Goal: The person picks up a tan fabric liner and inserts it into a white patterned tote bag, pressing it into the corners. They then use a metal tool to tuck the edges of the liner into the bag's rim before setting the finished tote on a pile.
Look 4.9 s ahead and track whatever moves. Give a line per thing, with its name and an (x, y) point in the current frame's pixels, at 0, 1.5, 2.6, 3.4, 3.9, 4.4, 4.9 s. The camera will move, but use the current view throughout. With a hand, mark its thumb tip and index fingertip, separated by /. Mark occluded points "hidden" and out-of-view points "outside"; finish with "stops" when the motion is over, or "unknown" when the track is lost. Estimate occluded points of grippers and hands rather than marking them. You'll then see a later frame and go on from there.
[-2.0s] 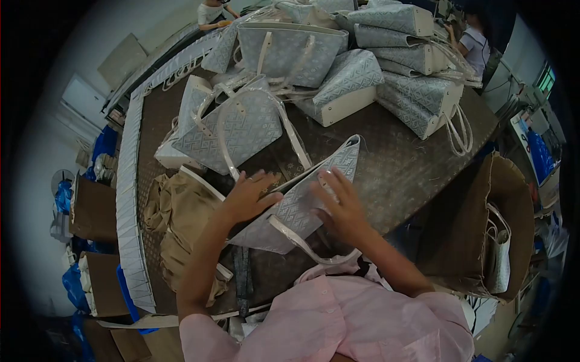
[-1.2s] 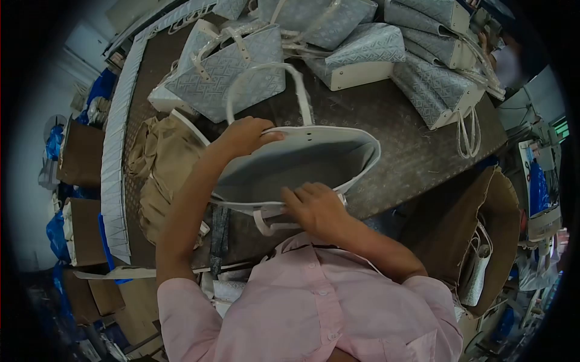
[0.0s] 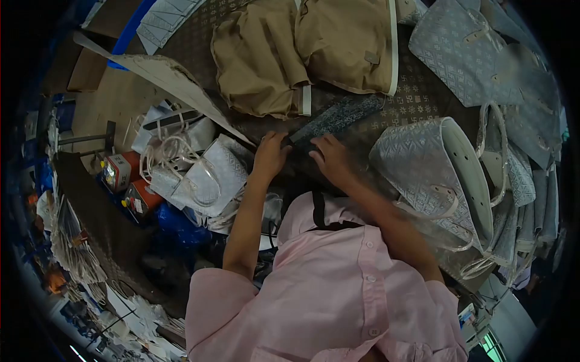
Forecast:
long black strip: hidden (530, 135) (556, 173) (514, 220) (475, 199) (474, 190) (475, 183)
left hand: (286, 146)/(283, 133) (271, 140)/(269, 137) (339, 121)/(330, 103) (524, 190)/(540, 184) (464, 178)/(466, 169) (465, 167)/(477, 159) (465, 158)/(471, 150)

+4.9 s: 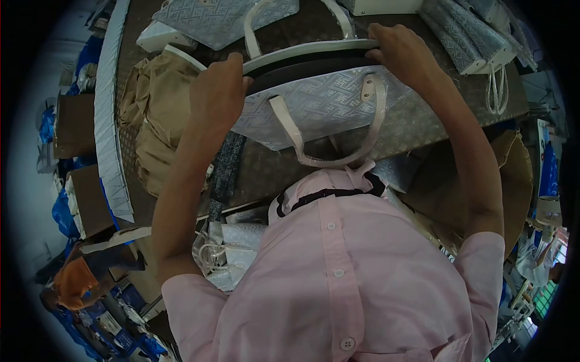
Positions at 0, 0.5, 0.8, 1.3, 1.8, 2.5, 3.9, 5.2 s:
long black strip: (308, 60) (301, 57) (293, 54) (301, 58) stops
left hand: (247, 79)/(236, 72) (223, 80)/(214, 76) (236, 72)/(230, 45) (253, 73)/(275, 50) (182, 184)/(176, 178) (226, 199)/(218, 194) (229, 195)/(219, 184) (227, 195)/(218, 185)
right hand: (370, 52)/(377, 41) (381, 43)/(384, 39) (352, 46)/(355, 23) (372, 49)/(345, 37) (370, 59)/(339, 20) (225, 197)/(217, 187) (225, 192)/(228, 185) (154, 144)/(148, 137)

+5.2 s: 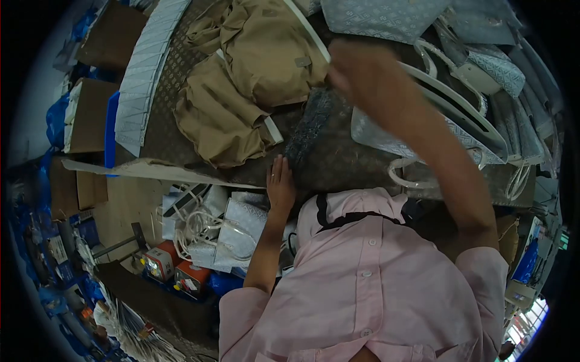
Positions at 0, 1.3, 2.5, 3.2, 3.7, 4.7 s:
white patterned tote bag: (440, 127) (440, 127) (454, 112) (429, 125) (439, 127) (448, 122)
long black strip: hidden (498, 64) (470, 117) (450, 134) (455, 141) (461, 135)
left hand: (287, 173)/(284, 159) (292, 160)/(286, 154) (440, 100)/(438, 86) (412, 115)/(408, 116) (417, 121)/(414, 120) (427, 137)/(435, 123)
right hand: (334, 80)/(336, 68) (543, 135)/(542, 122) (496, 143)/(495, 135) (481, 154)/(478, 146) (482, 156)/(478, 152) (489, 161)/(486, 148)

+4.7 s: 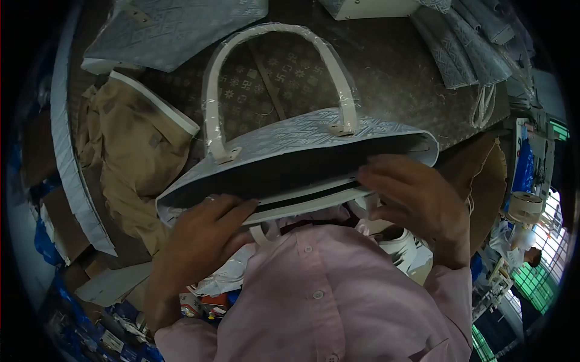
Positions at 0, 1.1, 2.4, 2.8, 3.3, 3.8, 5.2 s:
white patterned tote bag: (295, 163) (303, 207) (305, 201) (305, 190) stops
tan fabric liner: (145, 136) (145, 136) (145, 136) (145, 136) (105, 129) (95, 149) hidden
left hand: (246, 236)/(254, 205) (240, 249)/(223, 248) (200, 260)/(203, 250) (171, 198)/(163, 193) (88, 183)/(89, 176) (85, 186)/(87, 191) unknown
right hand: (377, 204)/(370, 183) (354, 211)/(386, 205) (448, 176)/(438, 155) (451, 180)/(436, 150) (488, 171)/(463, 154) (101, 207)/(55, 206) unknown

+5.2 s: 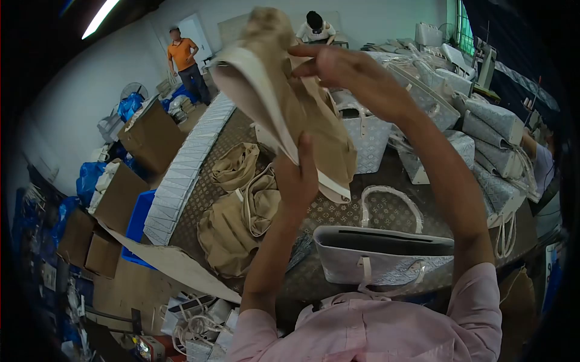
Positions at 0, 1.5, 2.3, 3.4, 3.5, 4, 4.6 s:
white patterned tote bag: (382, 256) (382, 256) (389, 272) (390, 277) (386, 275) (382, 286) (383, 264)
tan fabric liner: (290, 104) (439, 187) (386, 233) (376, 244) (372, 240) (366, 259) (368, 268)
left hand: (308, 139)/(307, 137) (428, 177)/(414, 163) (387, 266)/(372, 251) (372, 259)/(370, 243) (365, 258)/(361, 245) (342, 269)/(303, 262) (342, 264)/(331, 253)
right hand: (319, 79)/(303, 59) (442, 162)/(423, 139) (417, 241)/(401, 215) (416, 252)/(400, 246) (410, 248)/(397, 241) (411, 276)/(393, 261) (357, 270)/(358, 271)

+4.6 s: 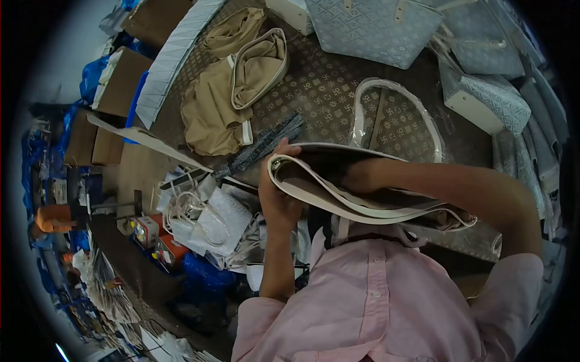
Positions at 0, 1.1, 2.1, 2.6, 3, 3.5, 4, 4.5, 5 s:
tan fabric liner: (349, 188) (345, 186) (347, 176) (345, 171) (343, 178) (341, 179) stops
left hand: (306, 173)/(294, 152) (303, 179)/(306, 168) (314, 173)/(312, 160) (328, 176)/(318, 163) (339, 186)/(322, 164) (331, 182)/(321, 164) (330, 184)/(321, 167) (336, 190)/(321, 166) (329, 183)/(321, 164)
right hand: (331, 186)/(337, 186) (338, 194)/(334, 173) (352, 185)/(347, 169) (343, 176)/(339, 159) (340, 172)/(345, 168) (338, 175)/(352, 172) (347, 180)/(358, 180) stops

